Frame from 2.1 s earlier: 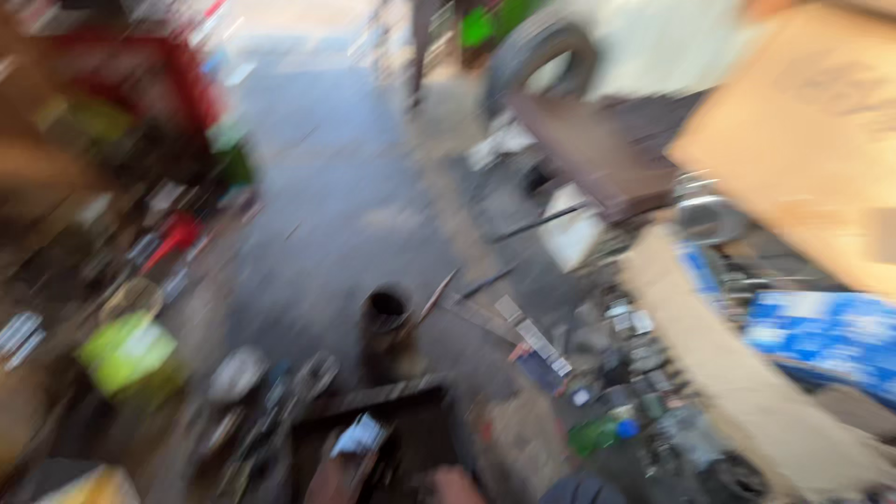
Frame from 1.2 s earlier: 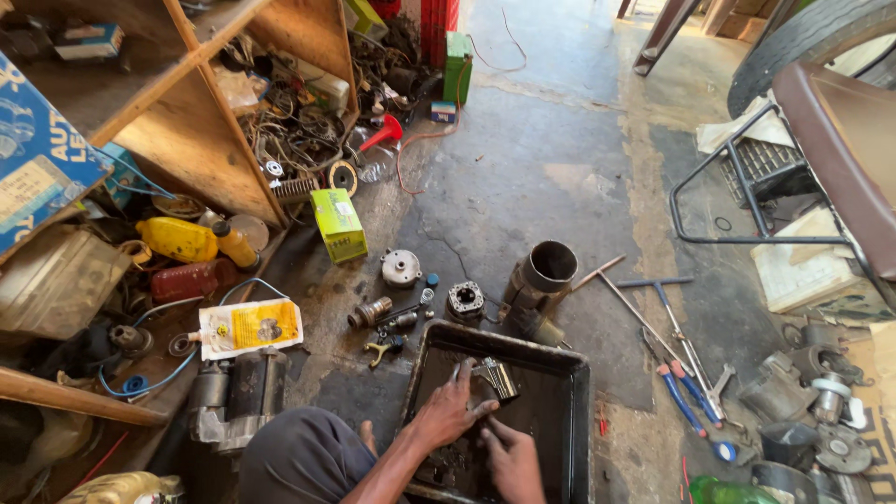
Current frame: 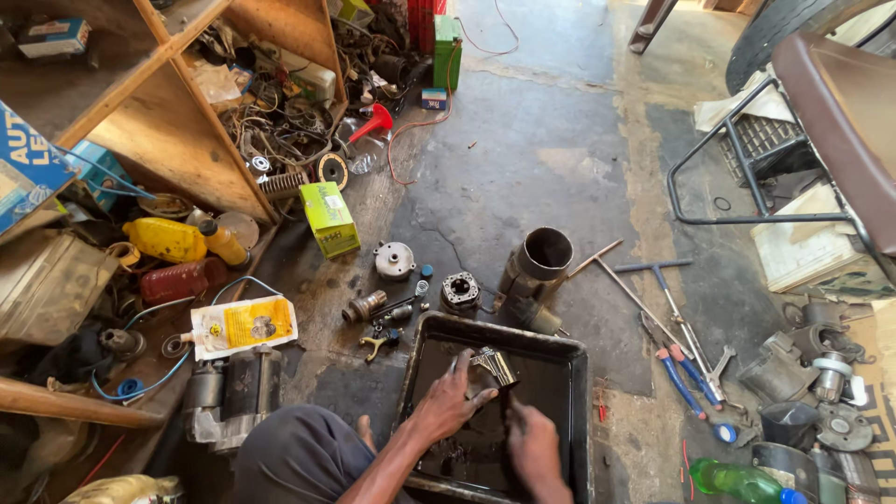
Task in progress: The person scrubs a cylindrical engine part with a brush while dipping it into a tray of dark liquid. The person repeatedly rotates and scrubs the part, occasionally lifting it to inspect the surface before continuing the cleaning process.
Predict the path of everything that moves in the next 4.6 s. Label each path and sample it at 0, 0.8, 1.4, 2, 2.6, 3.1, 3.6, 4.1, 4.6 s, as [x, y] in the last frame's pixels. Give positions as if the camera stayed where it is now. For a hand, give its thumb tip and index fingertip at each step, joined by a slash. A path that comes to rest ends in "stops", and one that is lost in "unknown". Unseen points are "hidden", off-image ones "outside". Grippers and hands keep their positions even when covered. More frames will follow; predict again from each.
small cleaning toothbrush: [508, 400] [489, 416] [487, 418] [521, 415] [514, 422] [513, 433] [527, 406] [533, 422] [516, 422]
left hand: [494, 394]/[462, 348] [494, 396]/[465, 349] [496, 392]/[467, 352] [498, 390]/[475, 351] [505, 397]/[483, 349] [506, 400]/[487, 352] [511, 401]/[489, 352] [510, 402]/[494, 352] [514, 393]/[495, 351]
right hand: [504, 423]/[504, 409] [498, 424]/[499, 410] [499, 429]/[500, 415] [525, 435]/[521, 411] [519, 435]/[513, 437] [519, 441]/[520, 428] [519, 438]/[521, 426] [535, 444]/[533, 445] [518, 425]/[517, 415]

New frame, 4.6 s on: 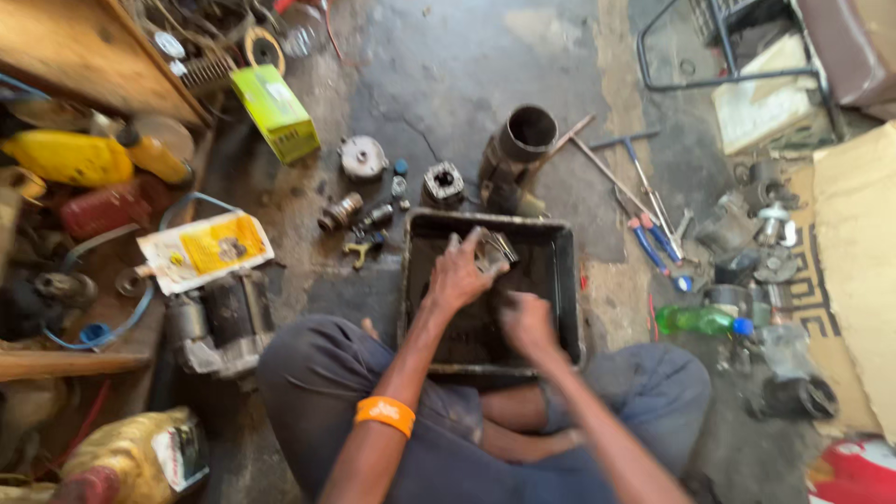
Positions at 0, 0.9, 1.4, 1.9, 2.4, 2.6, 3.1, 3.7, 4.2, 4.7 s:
cylindrical metal starter housing: [491, 253] [484, 255] [485, 259] [494, 266] [505, 266] stops
small cleaning toothbrush: [501, 294] [517, 305] [512, 260] [535, 291] [532, 306] [504, 324] [535, 316] [519, 327] [535, 302] [504, 315]
left hand: [504, 268]/[479, 230] [469, 241]/[453, 248] [482, 250]/[463, 234] [512, 270]/[488, 239] [526, 280]/[509, 241] [528, 280]/[510, 241] [527, 285]/[517, 243] [515, 295]/[502, 240] [518, 273]/[507, 242] [522, 275]/[513, 256]
right hand: [504, 297]/[501, 289] [532, 329]/[521, 310] [543, 282]/[532, 263] [541, 312]/[538, 299] [525, 337]/[523, 331] [513, 331]/[509, 319] [527, 342]/[522, 324] [533, 346]/[524, 327] [542, 326]/[533, 305] [518, 325]/[513, 309]

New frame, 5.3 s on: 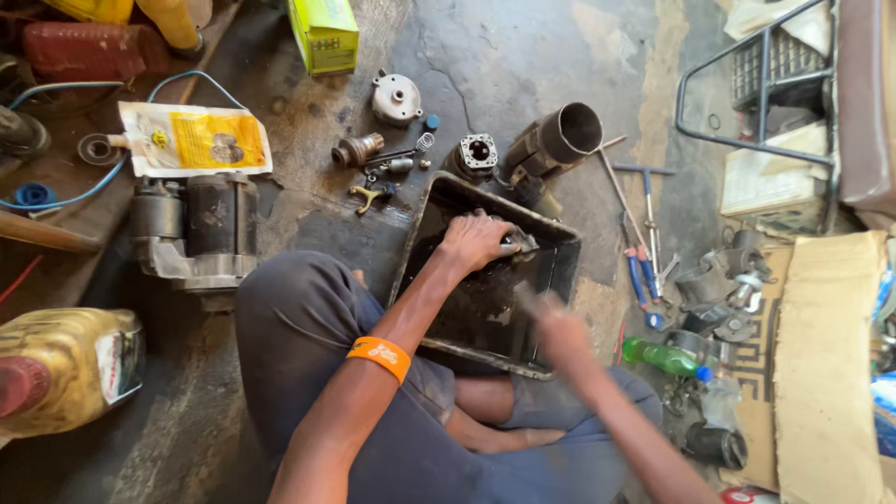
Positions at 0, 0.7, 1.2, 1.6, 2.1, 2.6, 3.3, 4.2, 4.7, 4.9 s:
cylindrical metal starter housing: [504, 242] [519, 235] [518, 230] [518, 228] [516, 232] [504, 230] [511, 232] [508, 238] [501, 248] [501, 248]
small cleaning toothbrush: [526, 297] [504, 286] [524, 268] [502, 265] [504, 269] [521, 290] [507, 295] [556, 285] [523, 289] [527, 278]
left hand: [523, 243]/[516, 224] [523, 247]/[522, 222] [524, 242]/[519, 219] [523, 237]/[515, 215] [521, 239]/[517, 218] [506, 224]/[495, 204] [499, 264]/[513, 204] [498, 254]/[507, 197] [492, 247]/[517, 214] [494, 248]/[519, 213]
right hand: [547, 316]/[530, 279] [513, 289]/[507, 271] [521, 284]/[512, 264] [514, 284]/[506, 263] [511, 282]/[506, 262] [541, 313]/[533, 292] [526, 312]/[520, 292] [569, 307]/[564, 289] [535, 302]/[531, 290] [547, 303]/[533, 283]

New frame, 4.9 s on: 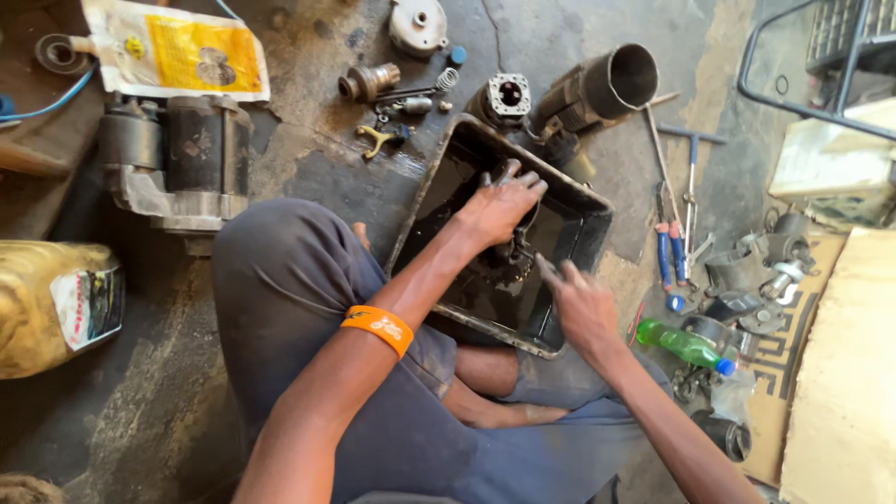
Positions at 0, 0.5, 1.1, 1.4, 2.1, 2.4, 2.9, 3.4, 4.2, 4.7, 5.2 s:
small cleaning toothbrush: [539, 262] [545, 278] [543, 262] [534, 271] [528, 282] [523, 281] [548, 280] [528, 276] [539, 279] [531, 258] [529, 255]
left hand: [507, 222]/[542, 186] [516, 222]/[552, 186] [522, 222]/[555, 187] [521, 224]/[554, 188] [510, 229]/[548, 190] [512, 224]/[552, 190] [512, 244]/[544, 189] [501, 241]/[547, 201] [509, 236]/[556, 197] [519, 241]/[565, 200] [515, 240]/[564, 203]
right hand: [557, 292]/[544, 268] [568, 294]/[560, 278] [569, 282]/[572, 278] [547, 291]/[538, 282] [534, 297]/[531, 288] [527, 294]/[524, 280] [551, 321]/[550, 291] [537, 299]/[534, 276] [547, 303]/[545, 279] [543, 277]/[543, 278] [546, 280]/[543, 276]

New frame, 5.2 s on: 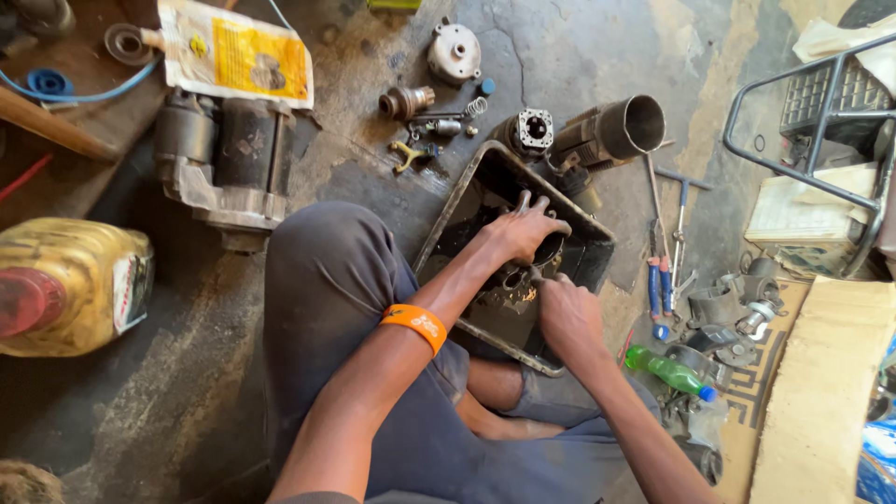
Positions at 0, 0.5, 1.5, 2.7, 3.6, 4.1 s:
small cleaning toothbrush: [538, 277] [551, 298] [532, 293] [512, 290] [555, 270] [548, 275]
left hand: [522, 263]/[570, 232] [514, 264]/[560, 228] [512, 266]/[558, 232] [511, 259]/[560, 231] [505, 248]/[555, 227] [511, 246]/[562, 217]
right hand: [553, 302]/[549, 298] [564, 325]/[556, 305] [534, 313]/[540, 307] [520, 308]/[520, 297] [545, 299]/[542, 289] [552, 297]/[556, 278]

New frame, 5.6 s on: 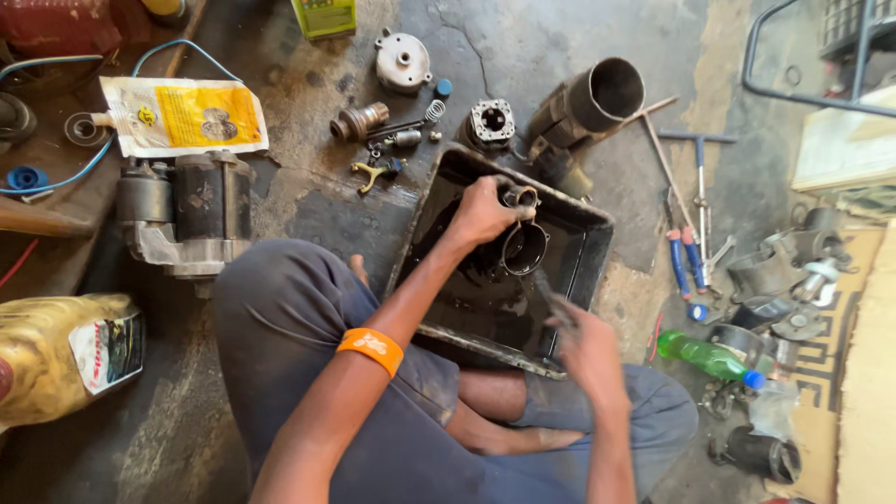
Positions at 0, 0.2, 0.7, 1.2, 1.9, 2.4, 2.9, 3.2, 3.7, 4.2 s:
cylindrical metal starter housing: [518, 234] [518, 235] [525, 228] [527, 244] [529, 247] [511, 230] [503, 221] [503, 220] [504, 235] [512, 241]
small cleaning toothbrush: [547, 291] [542, 266] [532, 289] [536, 297] [541, 307] [500, 296] [486, 281] [507, 282] [494, 293] [490, 288]
left hand: [529, 212]/[512, 190] [534, 222]/[514, 198] [542, 218]/[527, 200] [548, 240]/[536, 211] [551, 243]/[543, 220] [535, 227]/[527, 197] [532, 213]/[519, 184] [531, 210]/[518, 186] [529, 215]/[513, 190] [539, 234]/[529, 202]
right hand: [557, 315]/[554, 283] [570, 305]/[566, 286] [540, 295]/[537, 287] [544, 319]/[551, 312] [549, 338]/[542, 315] [520, 321]/[515, 302] [505, 306]/[499, 280] [509, 307]/[506, 281] [521, 320]/[514, 296] [502, 311]/[496, 300]

